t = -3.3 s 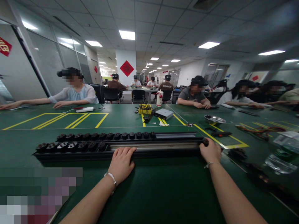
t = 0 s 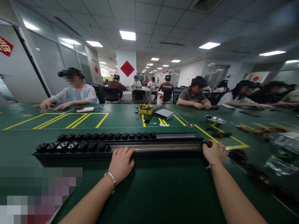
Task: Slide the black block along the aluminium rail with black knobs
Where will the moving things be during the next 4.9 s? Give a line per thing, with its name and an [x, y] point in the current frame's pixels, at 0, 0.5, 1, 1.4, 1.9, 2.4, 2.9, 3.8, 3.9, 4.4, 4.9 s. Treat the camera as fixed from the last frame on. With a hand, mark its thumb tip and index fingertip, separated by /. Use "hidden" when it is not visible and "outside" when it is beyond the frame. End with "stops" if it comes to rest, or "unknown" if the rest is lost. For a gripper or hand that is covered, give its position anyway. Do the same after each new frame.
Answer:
black block: [209, 144] [210, 144] [211, 144] [212, 145] [213, 145] [215, 145] [216, 146] [219, 146] stops

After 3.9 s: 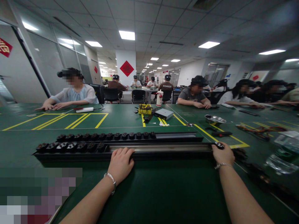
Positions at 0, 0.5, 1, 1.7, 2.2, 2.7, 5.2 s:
black block: [220, 146] [221, 146] [221, 146] [223, 147] [225, 147] [227, 148] [240, 153]
right hand: [212, 144]/[218, 143] [212, 145]/[220, 143] [212, 145]/[220, 144] [216, 146]/[221, 145] [217, 146]/[223, 146] [219, 146]/[224, 146] [232, 150]/[243, 152]

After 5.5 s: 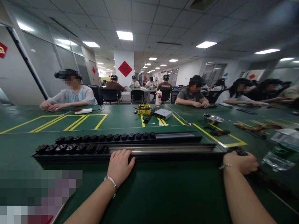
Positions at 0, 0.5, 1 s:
black block: [240, 152] [237, 157] [236, 158]
left hand: [133, 157]/[132, 156] [132, 155]/[127, 150] [129, 154]/[126, 152]
right hand: [231, 151]/[245, 153] [227, 157]/[238, 157] [226, 161]/[233, 155]

